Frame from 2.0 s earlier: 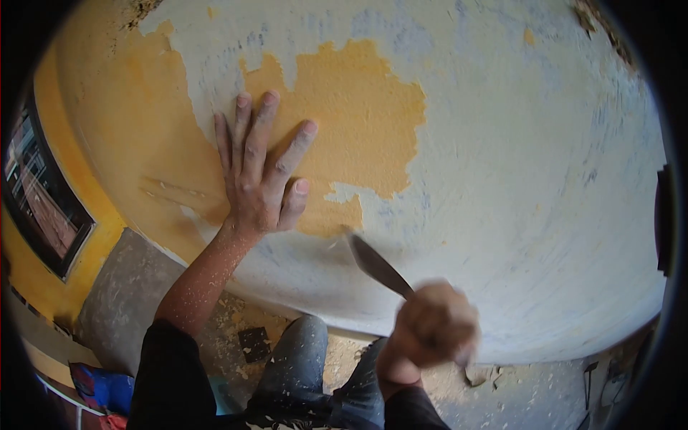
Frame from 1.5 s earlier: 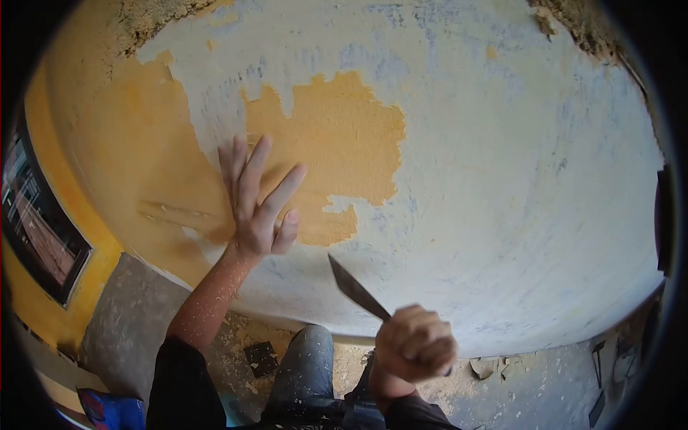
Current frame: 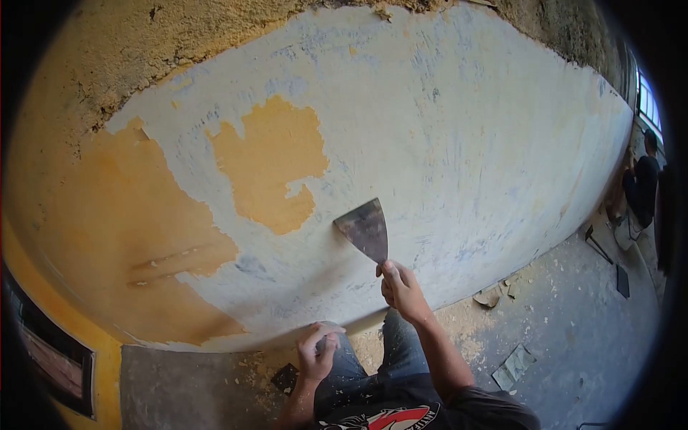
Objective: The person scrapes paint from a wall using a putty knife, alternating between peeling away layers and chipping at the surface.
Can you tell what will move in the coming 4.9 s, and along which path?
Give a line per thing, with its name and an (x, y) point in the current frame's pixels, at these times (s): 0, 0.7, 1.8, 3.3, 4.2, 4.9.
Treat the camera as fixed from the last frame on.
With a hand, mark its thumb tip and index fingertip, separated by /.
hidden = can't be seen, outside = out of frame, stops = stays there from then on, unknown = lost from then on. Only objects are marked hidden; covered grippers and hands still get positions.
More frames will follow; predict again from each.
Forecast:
wide metal putty knife: (373, 242) (359, 226) (323, 251) (317, 233) (325, 219) (331, 208)
left hand: (333, 333)/(341, 333) (333, 290)/(355, 284) (319, 233)/(336, 233) (316, 216)/(336, 219) (323, 196)/(342, 200) (334, 192)/(353, 196)
right hand: (387, 256)/(377, 273) (376, 254)/(368, 271) (342, 278)/(339, 288) (338, 265)/(337, 278) (346, 251)/(343, 266) (356, 246)/(352, 262)

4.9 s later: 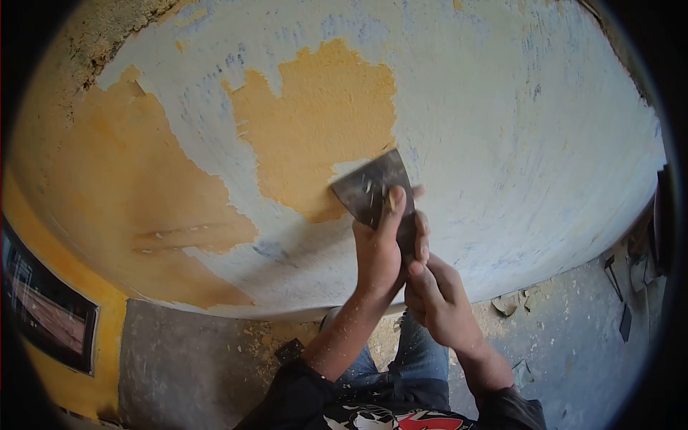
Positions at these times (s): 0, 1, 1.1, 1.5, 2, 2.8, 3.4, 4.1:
wide metal putty knife: (391, 210) (390, 173) (402, 193) (393, 163) (400, 166) (408, 141) (401, 145) (405, 163)
left hand: (401, 191)/(420, 197) (396, 155)/(422, 158) (405, 160)/(429, 164) (399, 141)/(424, 145) (407, 133)/(431, 137) (406, 111)/(431, 110) (399, 122)/(428, 119) (397, 130)/(426, 126)
right hand: (416, 266)/(404, 282) (428, 239)/(415, 261) (433, 245)/(420, 266) (431, 235)/(418, 257) (437, 222)/(425, 246) (460, 206)/(450, 238) (453, 212)/(443, 241) (447, 215)/(433, 236)

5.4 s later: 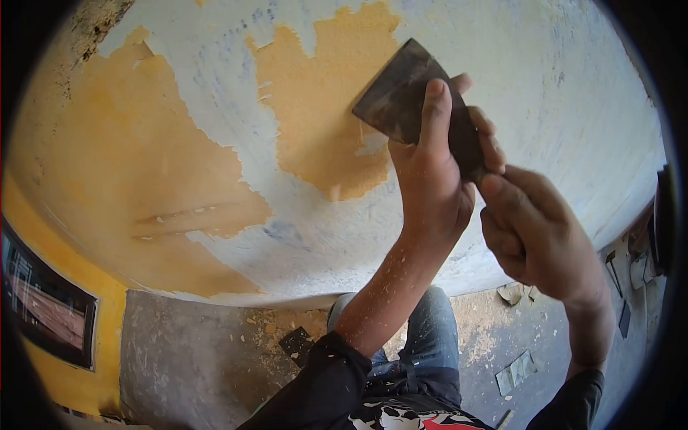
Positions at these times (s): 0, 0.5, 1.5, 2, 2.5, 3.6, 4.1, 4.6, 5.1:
wide metal putty knife: (433, 112) (434, 112) (423, 92) (439, 92) (608, 89) outside (471, 12) (452, 15) (473, 30)
left hand: (427, 77)/(452, 78) (427, 70)/(459, 75) (399, 43)/(438, 46) (417, 57)/(451, 50) (530, 212)/(537, 157) (539, 13)/outside (538, 19)/(518, 6) (523, 17)/(500, 11) (530, 42)/(508, 33)
right hand: (492, 173)/(471, 189) (492, 166)/(474, 185) (483, 144)/(468, 165) (535, 215)/(508, 166) unknown

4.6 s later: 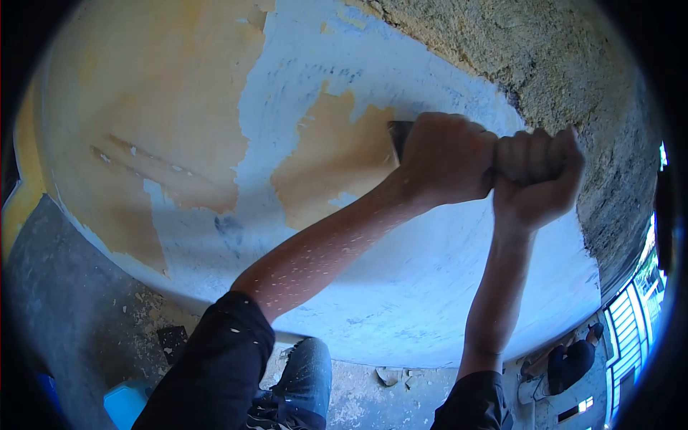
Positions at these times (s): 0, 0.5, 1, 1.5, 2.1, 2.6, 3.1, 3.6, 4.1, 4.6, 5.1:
wide metal putty knife: (449, 154) (455, 167) (471, 158) (466, 168) (448, 179) (456, 183) (437, 192) (449, 200) (463, 209) (452, 211) (465, 214)
left hand: (491, 171)/(479, 162) (486, 186)/(475, 176) (497, 177)/(483, 167) (483, 187)/(470, 175) (479, 200)/(469, 188) (488, 196)/(478, 187) (471, 210)/(464, 201) (470, 219)/(462, 210) (485, 225)/(480, 216) (471, 229)/(464, 219) (478, 225)/(474, 219)
right hand: (577, 135)/(560, 184) (575, 168)/(557, 208) (588, 152)/(574, 200) (566, 166)/(555, 208) (552, 198)/(544, 232) (555, 203)/(558, 228) (540, 225)/(532, 259) (541, 240)/(526, 265) (565, 241)/(543, 270) (538, 242)/(525, 263) (550, 244)/(543, 271)

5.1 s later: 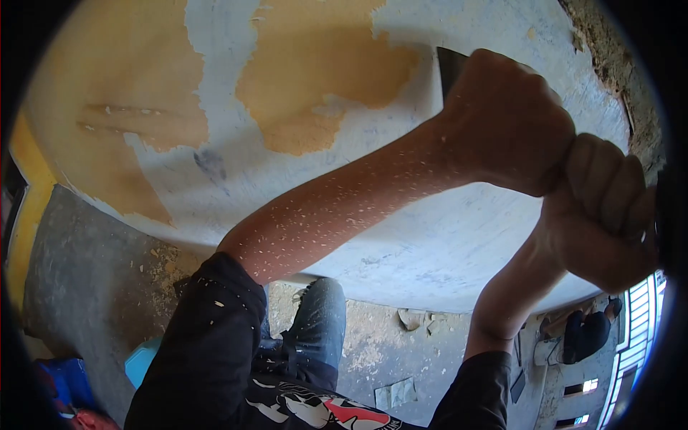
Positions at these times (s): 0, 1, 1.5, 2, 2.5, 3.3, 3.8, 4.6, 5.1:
wide metal putty knife: (507, 120) (451, 114) (442, 181) (406, 194) (376, 206) (383, 178) (377, 148) (370, 156) (362, 145)
left hand: (525, 144)/(520, 133) (501, 140)/(487, 128) (465, 203)/(450, 199) unknown
right hand: (638, 193)/(621, 235) (601, 170)/(587, 213) (564, 250)/(526, 262) unknown

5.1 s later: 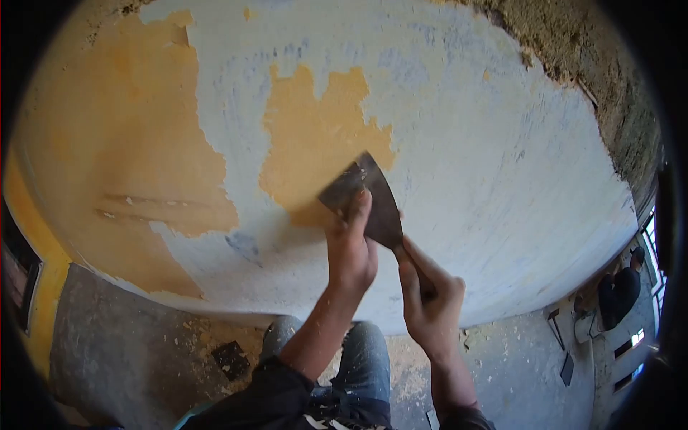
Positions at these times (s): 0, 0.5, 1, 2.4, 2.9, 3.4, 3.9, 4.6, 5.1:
wide metal putty knife: (375, 213) (375, 230) (378, 235) (389, 207) (386, 200) (401, 214) (411, 216) (418, 223) (407, 208)
left hand: (368, 198)/(374, 188) (365, 212)/(374, 202) (367, 208)/(375, 201) (385, 189)/(392, 186) (378, 185)/(388, 183) (391, 193)/(394, 186) (401, 194)/(407, 189) (397, 198)/(409, 192) (394, 195)/(401, 184)
right hand: (411, 272)/(412, 245) (406, 286)/(408, 259) (407, 279)/(412, 255) (423, 274)/(424, 247) (422, 264)/(425, 237) (429, 272)/(432, 247) (441, 267)/(443, 242) (448, 266)/(450, 239) (441, 264)/(442, 236)

